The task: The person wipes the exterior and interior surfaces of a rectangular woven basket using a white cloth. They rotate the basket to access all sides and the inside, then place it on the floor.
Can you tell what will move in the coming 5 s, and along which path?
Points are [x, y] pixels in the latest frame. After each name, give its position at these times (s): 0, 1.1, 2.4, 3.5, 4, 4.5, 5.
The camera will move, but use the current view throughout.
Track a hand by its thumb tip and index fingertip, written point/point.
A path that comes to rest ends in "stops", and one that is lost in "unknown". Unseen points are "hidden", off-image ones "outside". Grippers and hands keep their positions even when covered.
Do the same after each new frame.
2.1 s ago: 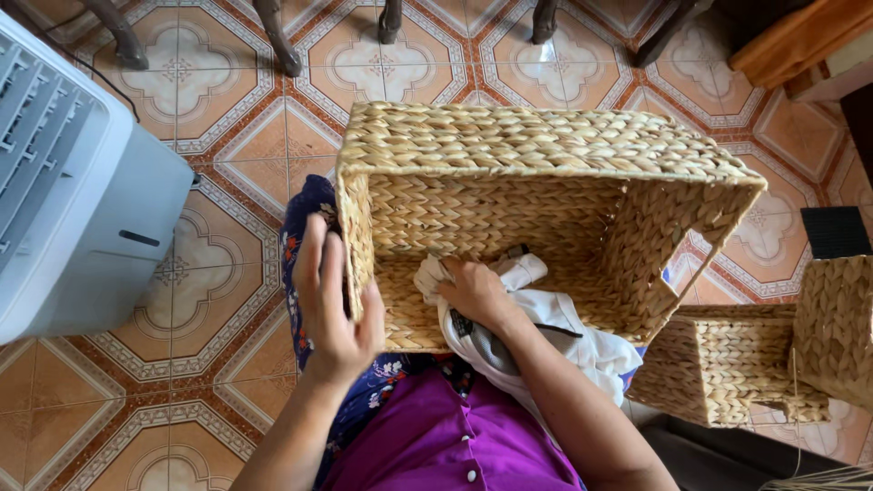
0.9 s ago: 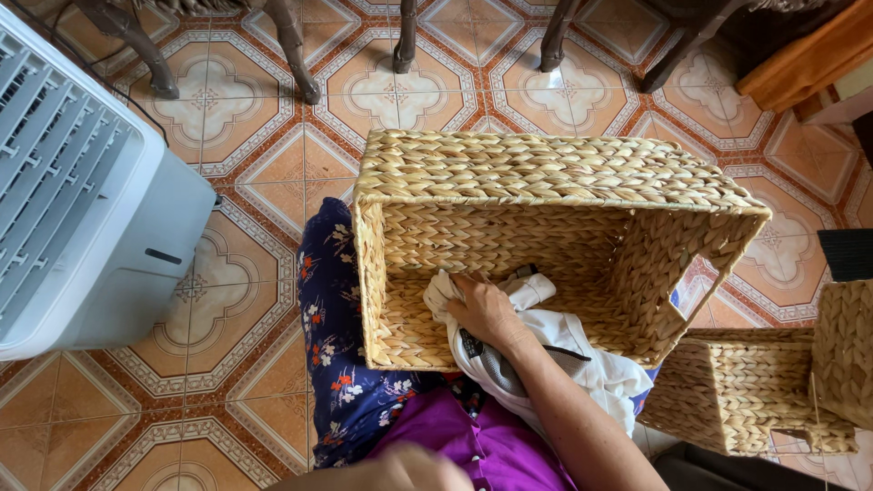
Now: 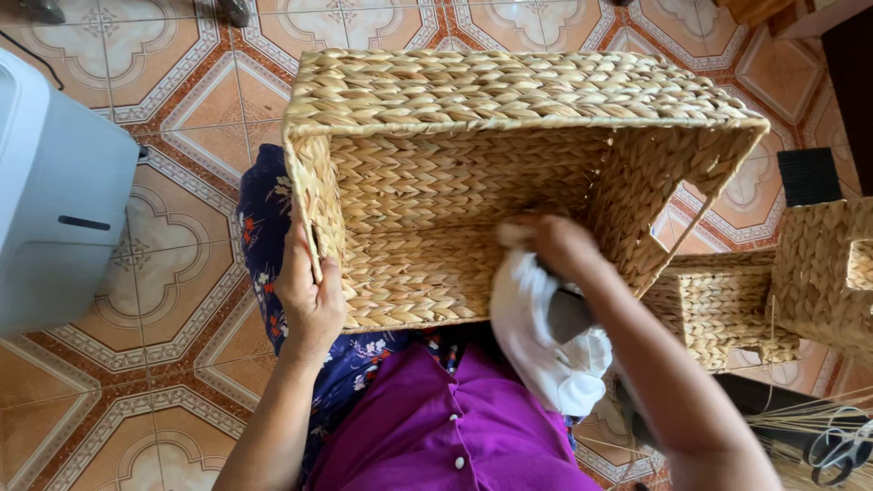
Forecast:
white cloth with dark trim: [546, 321] [555, 319] [488, 326] [481, 314] [549, 323] [489, 324] [530, 328]
right hand: [514, 233]/[511, 225] [541, 250]/[545, 227] [406, 306]/[394, 276] [408, 274]/[386, 248] [536, 254]/[536, 225] [429, 302]/[407, 278] [505, 281]/[494, 253]

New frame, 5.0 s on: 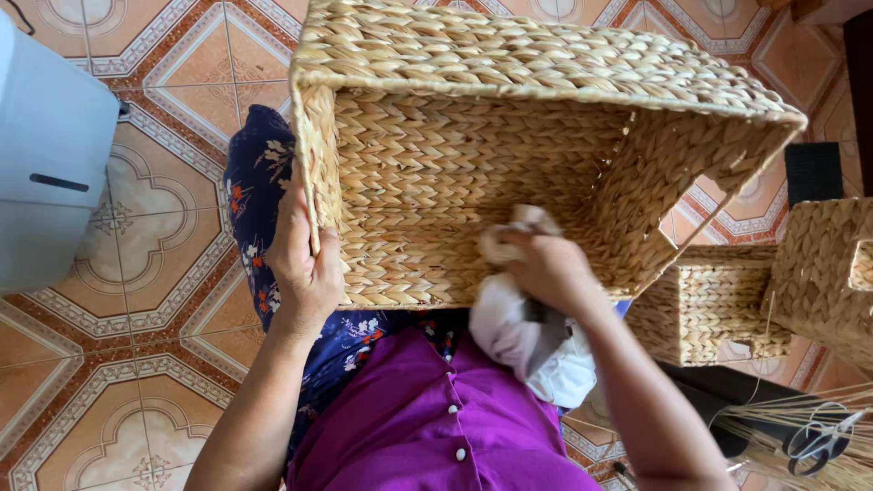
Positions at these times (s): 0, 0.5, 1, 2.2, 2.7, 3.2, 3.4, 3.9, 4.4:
large rectangular woven basket: [511, 150] [506, 161] [513, 163] [484, 122] [454, 92] [438, 77] [434, 80] [438, 84] [455, 70]
white cloth with dark trim: [529, 314] [519, 312] [499, 313] [673, 349] [653, 313] [481, 280] [483, 275] [612, 235] [476, 248]
left hand: [323, 224]/[302, 177] [320, 224]/[296, 180] [313, 222]/[290, 173] [300, 95]/[304, 6] unknown
right hand: [506, 264]/[497, 234] [496, 239]/[492, 221] [426, 269]/[412, 236] [748, 325]/[734, 295] [696, 281]/[704, 247] [461, 200]/[470, 179] [471, 196]/[483, 171] [638, 204]/[661, 163] [425, 195]/[442, 194]

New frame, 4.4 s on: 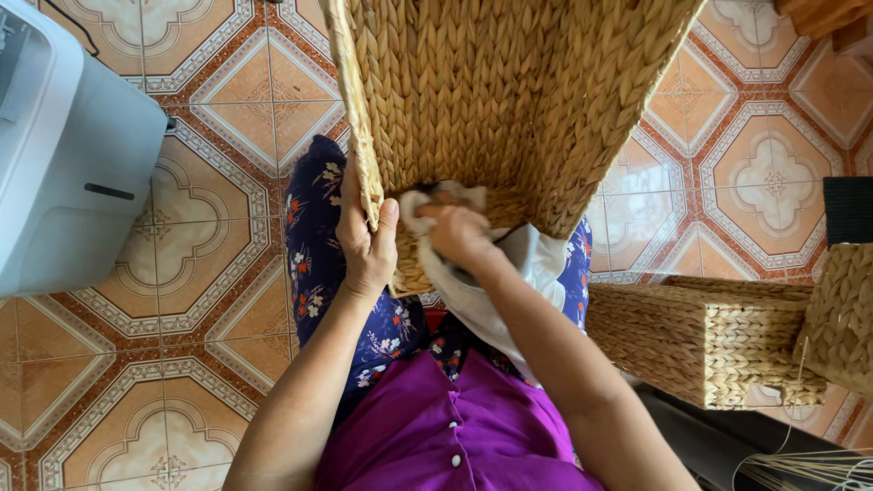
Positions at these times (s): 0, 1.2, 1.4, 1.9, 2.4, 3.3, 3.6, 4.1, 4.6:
large rectangular woven basket: [484, 109] [500, 115] [501, 109] [501, 118] [497, 113] [502, 117] [509, 118] [500, 122] [509, 120]
white cloth with dark trim: [494, 273] [493, 278] [496, 282] [510, 307] [482, 288] [502, 283] [501, 287] stops
left hand: [390, 199]/[352, 154] [399, 198]/[364, 150] [399, 197]/[364, 149] [396, 190]/[362, 142] [394, 189]/[362, 144] [400, 189]/[367, 141] stops
right hand: [447, 219]/[463, 219] [472, 232]/[469, 210] [409, 246]/[402, 222] [508, 272]/[502, 242] [418, 258]/[408, 222] [471, 210]/[463, 196] [490, 213]/[488, 199] [455, 247]/[457, 224] [421, 249]/[419, 224]

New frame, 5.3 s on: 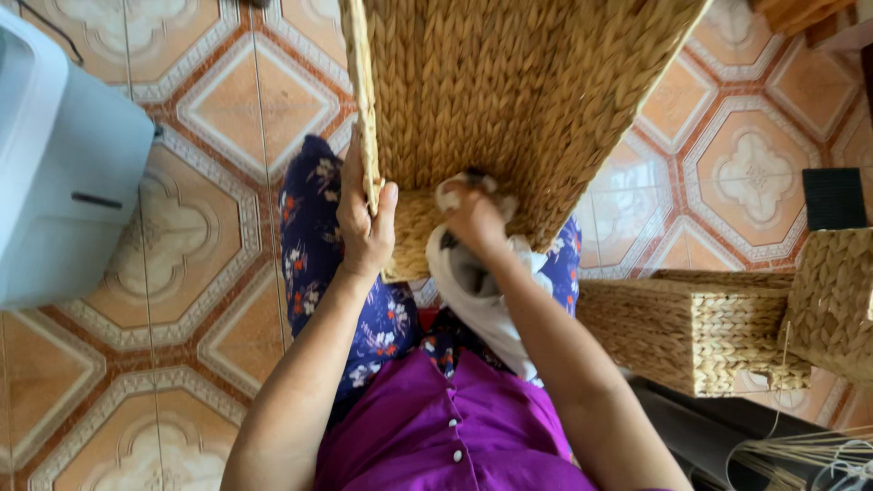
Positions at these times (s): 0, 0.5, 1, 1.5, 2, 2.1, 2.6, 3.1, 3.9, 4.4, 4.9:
large rectangular woven basket: [491, 102] [479, 157] [514, 151] [503, 183] [503, 183] [512, 166] [520, 136] [515, 134] [512, 140] [515, 138] [520, 141]
white cloth with dark trim: [484, 273] [494, 324] [505, 346] [604, 354] [519, 324] [522, 311] [509, 260] [528, 269] [517, 273] [553, 297] [502, 273]
left hand: [391, 184]/[358, 138] [397, 254]/[359, 214] [388, 230]/[372, 192] [387, 149]/[430, 113] [441, 94]/[498, 87] [438, 85]/[472, 53] [358, 172]/[342, 136] [354, 173]/[349, 145] stops
right hand: [452, 212]/[450, 197] [488, 257]/[488, 242] [517, 292]/[513, 265] [684, 336]/[668, 289] [522, 265]/[528, 240] [525, 255]/[531, 229] [461, 191]/[459, 161] [463, 212]/[446, 203] [451, 211]/[445, 194] [547, 218]/[552, 187] [405, 222]/[397, 199]

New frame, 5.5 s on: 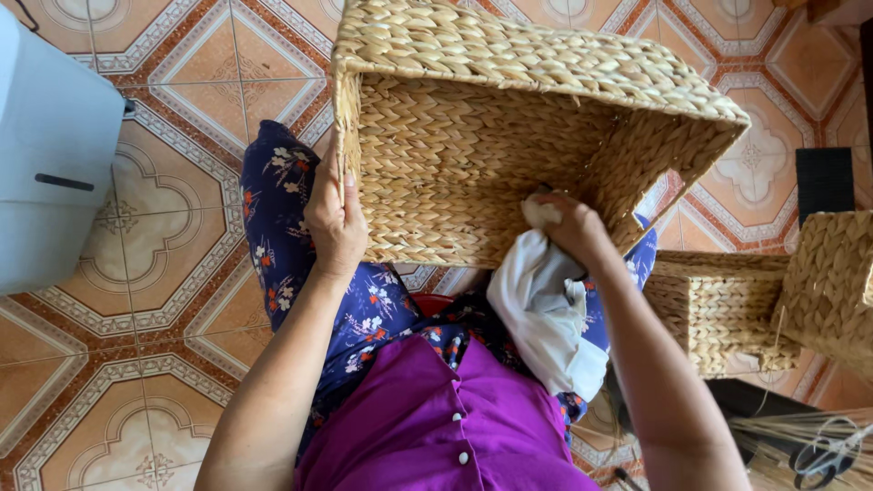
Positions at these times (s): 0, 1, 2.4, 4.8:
large rectangular woven basket: [516, 136] [518, 132] [510, 140] [497, 93]
white cloth with dark trim: [546, 300] [541, 298] [493, 286] [497, 307]
left hand: [345, 174]/[336, 135] [349, 172]/[340, 137] [349, 172]/[343, 143] [416, 35]/outside
right hand: [539, 222]/[536, 194] [535, 212]/[537, 191] [448, 216]/[462, 201] [494, 257]/[493, 232]

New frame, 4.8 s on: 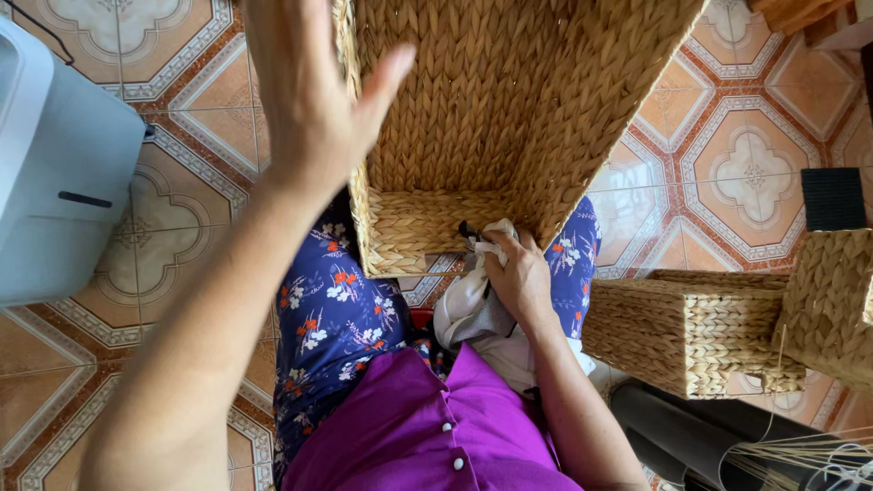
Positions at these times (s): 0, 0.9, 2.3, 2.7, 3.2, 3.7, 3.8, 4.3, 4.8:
large rectangular woven basket: [491, 102] [484, 91] [488, 73] [486, 89] [486, 84] [467, 85] [465, 83] [506, 160] [487, 151]
white cloth with dark trim: [494, 307] [488, 277] [486, 172] [426, 155] [481, 241] [471, 239] [482, 243] [678, 254] [652, 233]
left hand: [409, 44]/outside [369, 181]/[340, 139] [373, 185]/[341, 141] [377, 205]/[351, 161] [375, 147]/[318, 90] outside outside [326, 83]/[330, 85] [332, 155]/[330, 141]
right hand: [490, 259]/[489, 234] [474, 209]/[475, 182] [504, 73]/[516, 39] [400, 41]/outside [432, 193]/[424, 170] [479, 214]/[474, 192] [507, 221]/[504, 198] [770, 265]/[790, 224] [673, 217]/[678, 170]

